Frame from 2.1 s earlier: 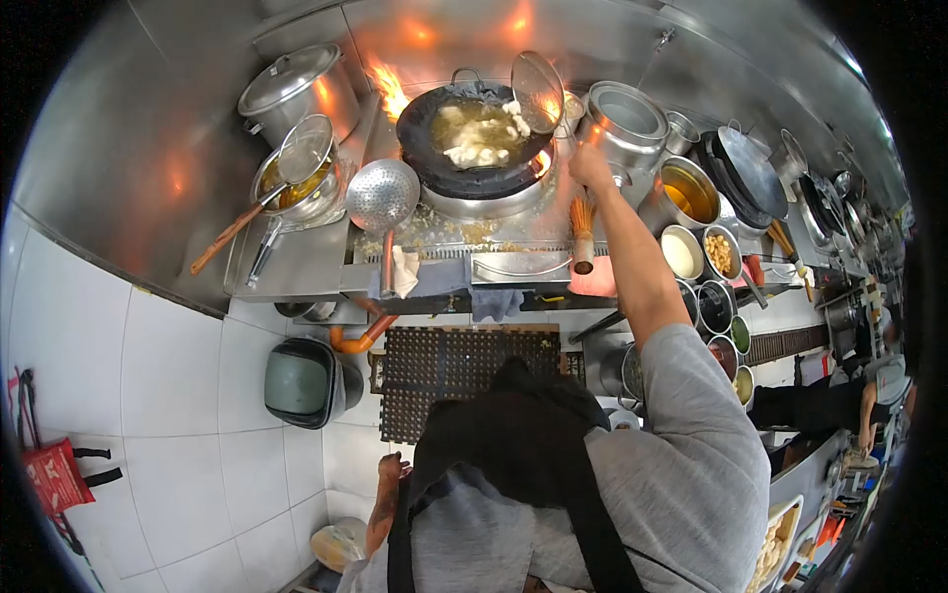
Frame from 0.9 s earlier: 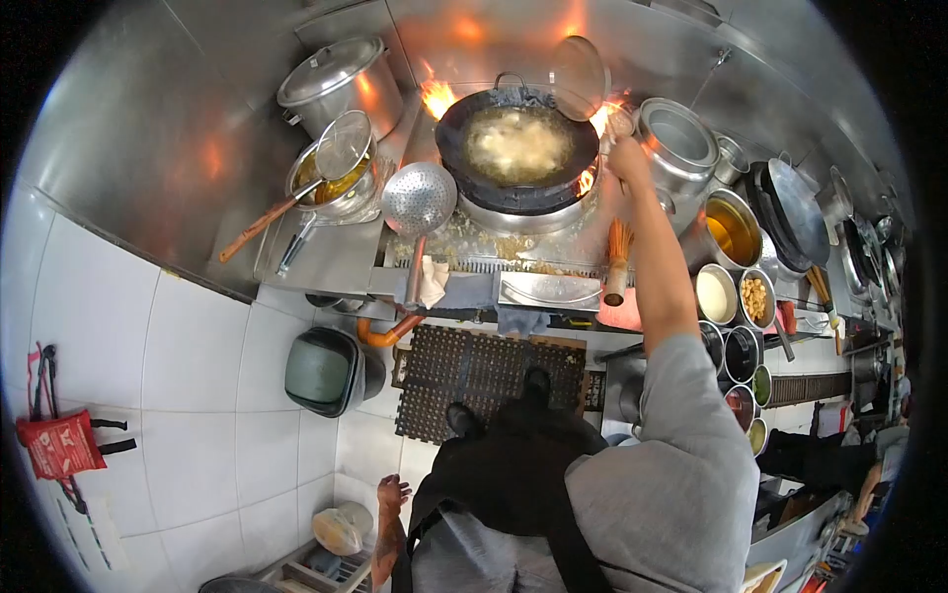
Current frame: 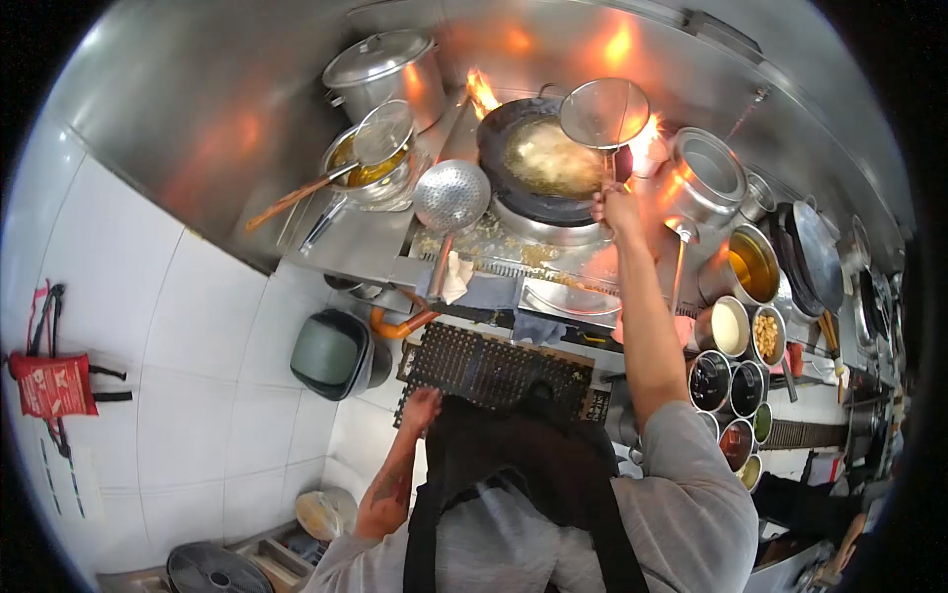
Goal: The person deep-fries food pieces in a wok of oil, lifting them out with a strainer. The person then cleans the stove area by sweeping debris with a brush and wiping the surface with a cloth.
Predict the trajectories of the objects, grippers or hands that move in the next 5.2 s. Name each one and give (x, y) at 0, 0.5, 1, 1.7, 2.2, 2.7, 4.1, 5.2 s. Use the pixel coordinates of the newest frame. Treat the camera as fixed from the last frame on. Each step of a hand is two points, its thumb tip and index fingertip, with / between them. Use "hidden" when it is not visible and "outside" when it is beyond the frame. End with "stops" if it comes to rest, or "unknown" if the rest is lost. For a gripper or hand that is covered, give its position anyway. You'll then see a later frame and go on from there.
wire mesh strainer with metal handle: (604, 116) (380, 126) (337, 141) (319, 163) (343, 155) (381, 132) stops
left hand: (434, 392)/(435, 392) (356, 259)/(362, 251) (333, 235)/(349, 234) (436, 217)/(435, 209) (432, 196)/(439, 194) (318, 278)/(314, 259) (545, 359)/(538, 363) (431, 307)/(432, 311)
right hand: (604, 187)/(601, 182) (404, 257)/(406, 255) (475, 428)/(482, 430) (428, 526)/(436, 536) (439, 554)/(443, 559) (459, 490)/(466, 494) (503, 481)/(513, 473) (660, 351)/(669, 350)

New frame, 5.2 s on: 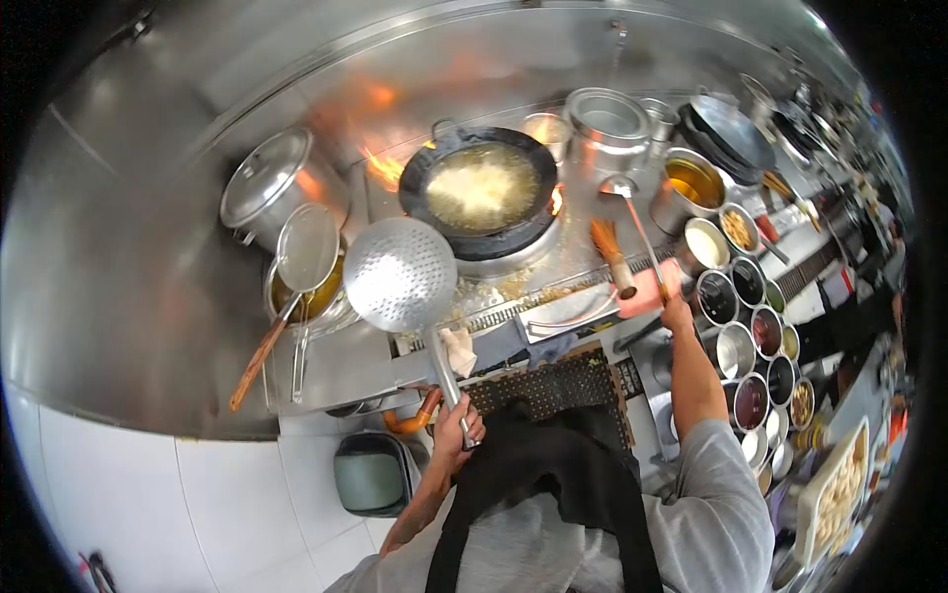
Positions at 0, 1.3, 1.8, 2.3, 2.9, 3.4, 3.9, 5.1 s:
perforated steel skimmer: (400, 277) (614, 173) (592, 171) (582, 213) (427, 297) (410, 280) stops
long steel ladle with wooden grip: (641, 234) (659, 156) (649, 225) (648, 261) (650, 269) stops
mesh strainer with wooden handle: (292, 304) (292, 304) (292, 304) (292, 304) (292, 304) (292, 304) (292, 304) (310, 320)
left hand: (470, 393)/(471, 396) (627, 192)/(632, 199) (603, 222)/(603, 228) (578, 285)/(565, 264) (403, 416)/(392, 401) (390, 373)/(408, 378) (281, 391)/(294, 384) (310, 369)/(299, 363)
right hand: (666, 303)/(671, 296) (692, 183)/(695, 185) (680, 279)/(683, 270) (677, 328)/(691, 303) (626, 371)/(637, 349) (553, 470)/(564, 452) (594, 501)/(607, 492) (588, 498)/(595, 493)

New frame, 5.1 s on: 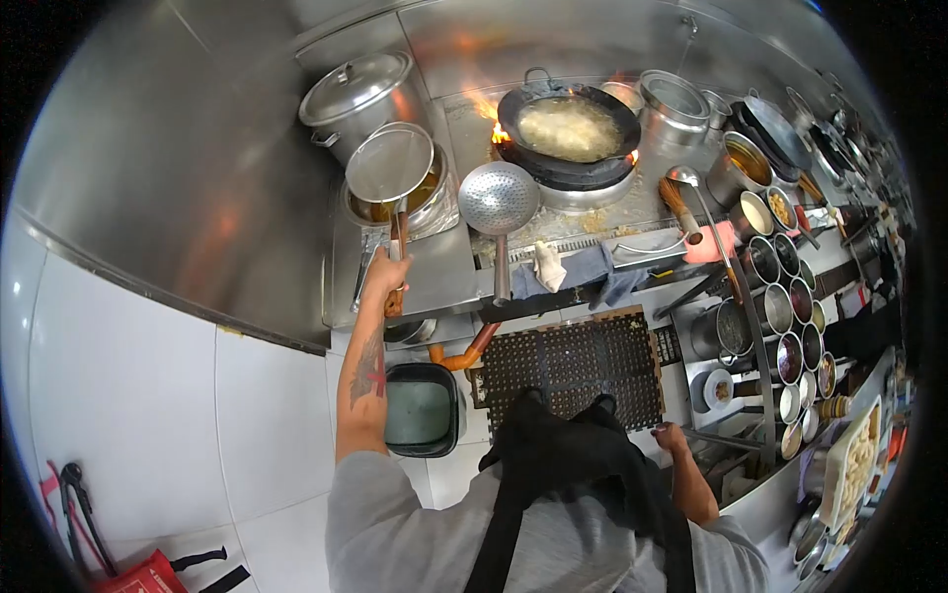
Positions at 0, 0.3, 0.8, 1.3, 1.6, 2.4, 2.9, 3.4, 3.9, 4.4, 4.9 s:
wire mesh strainer with metal handle: (390, 163) (390, 163) (390, 163) (390, 163) (390, 163) (390, 163) (390, 163) (390, 163) (390, 163) (390, 163) (393, 113)
left hand: (410, 254)/(391, 252) (396, 244)/(408, 251) (477, 368)/(486, 379) (566, 338)/(564, 348) (623, 294)/(619, 308) (620, 347)/(615, 347) (535, 303)/(540, 300) (410, 264)/(423, 261) (418, 324)/(427, 331) (373, 285)/(387, 276) (448, 225)/(450, 220)
right hand: (653, 432)/(657, 429) (650, 433)/(657, 431) (666, 435)/(668, 436) (696, 451)/(692, 452) (681, 439)/(681, 439) (643, 306)/(643, 312) (654, 384)/(653, 380) (634, 463)/(631, 462) (607, 481)/(604, 482) (613, 495)/(612, 493) (643, 470)/(639, 469)

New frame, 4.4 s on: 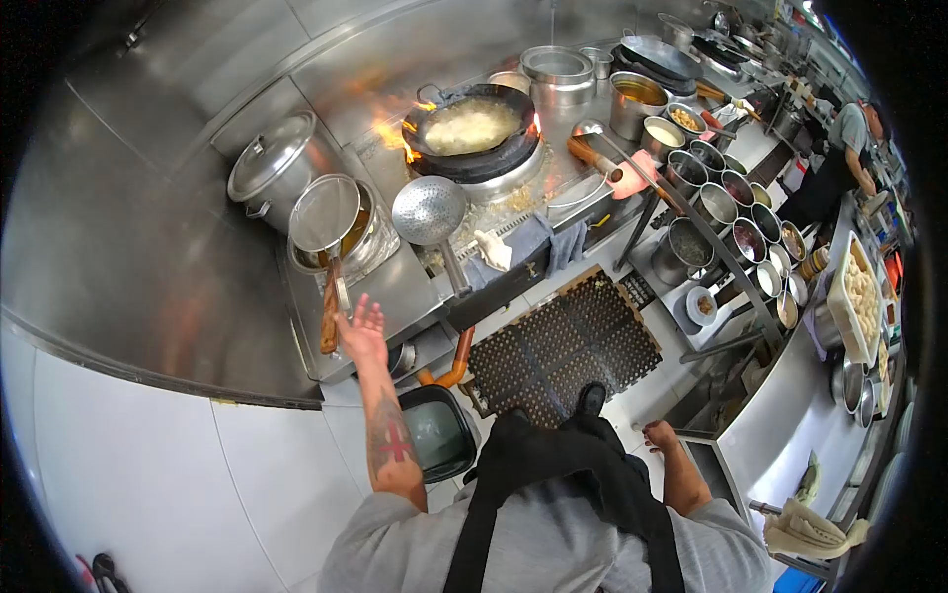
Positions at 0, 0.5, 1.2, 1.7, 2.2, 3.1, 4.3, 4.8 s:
wire mesh strainer with metal handle: (324, 213) (311, 163) (427, 130) (456, 113) (433, 91) (443, 108) (554, 98) (479, 114)
left hand: (341, 313)/(351, 303) (389, 234)/(389, 230) (417, 152)/(419, 154) (444, 147)/(447, 151) (443, 119)/(448, 126) (451, 137)/(455, 141) (567, 97)/(562, 101) (479, 122)/(475, 131)
right hand: (643, 431)/(642, 431) (660, 399)/(657, 401) (662, 391)/(657, 390) (665, 381)/(660, 380) (674, 381)/(667, 381) (681, 381)/(675, 380) (692, 352)/(689, 349) (671, 245)/(667, 245)

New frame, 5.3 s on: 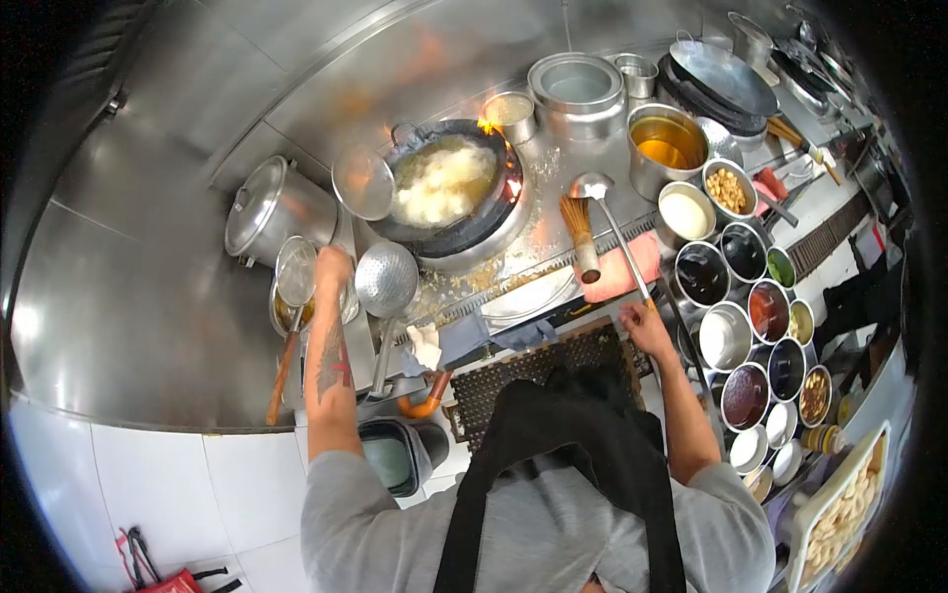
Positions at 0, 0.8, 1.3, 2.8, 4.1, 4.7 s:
wire mesh strainer with metal handle: (363, 185) (405, 198) (399, 148) (425, 132) (421, 125) (402, 162)
long steel ladle with wooden grip: (618, 237) (618, 237) (621, 242) (610, 115) (605, 103) (607, 213)
left hand: (341, 251)/(341, 254) (398, 267)/(402, 267) (386, 254)/(385, 257) (400, 240)/(398, 238) (393, 228)/(386, 228) (381, 246)/(386, 249)
right hand: (625, 318)/(623, 308) (669, 372)/(664, 365) (649, 345)/(654, 329) (620, 133)/(624, 137) (616, 101)/(610, 106) (629, 238)/(625, 246)

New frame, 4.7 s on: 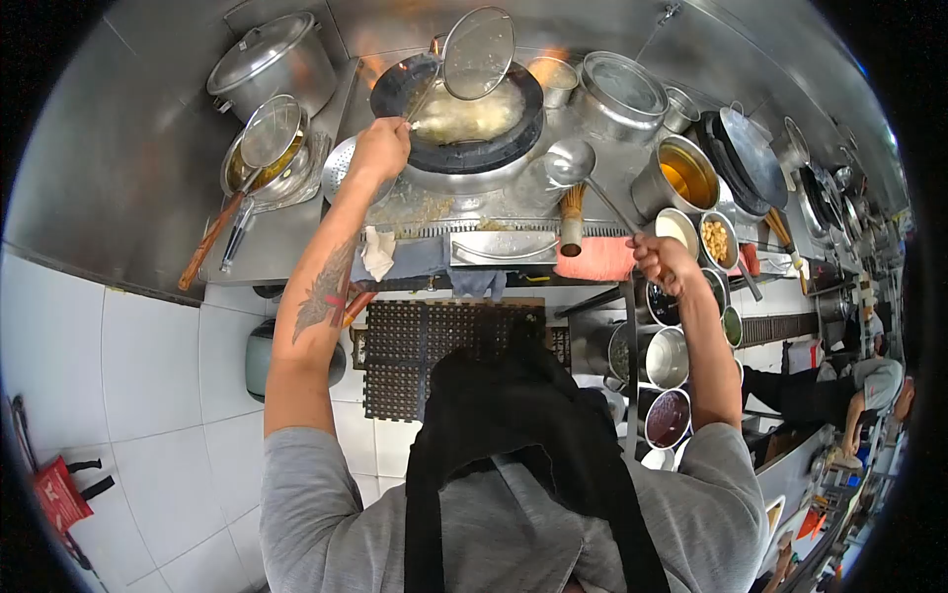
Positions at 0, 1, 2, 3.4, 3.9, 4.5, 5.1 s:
wire mesh strainer with metal handle: (477, 56) (437, 96) (474, 97) (496, 86) (450, 90) (474, 108) (395, 88)
long steel ladle with wooden grip: (610, 206) (611, 232) (606, 241) stops
left hand: (408, 124)/(407, 130) (378, 148)/(378, 154) (369, 154)/(368, 155) (447, 136)/(455, 141) (391, 140)/(397, 145) (400, 163)/(410, 169) (356, 172)/(365, 172)
right hand: (644, 234)/(637, 239) (593, 318)/(598, 305) (525, 414)/(529, 410) (553, 364)/(559, 365) (544, 430)/(551, 433) (529, 444)/(530, 448) (534, 386)/(536, 385)

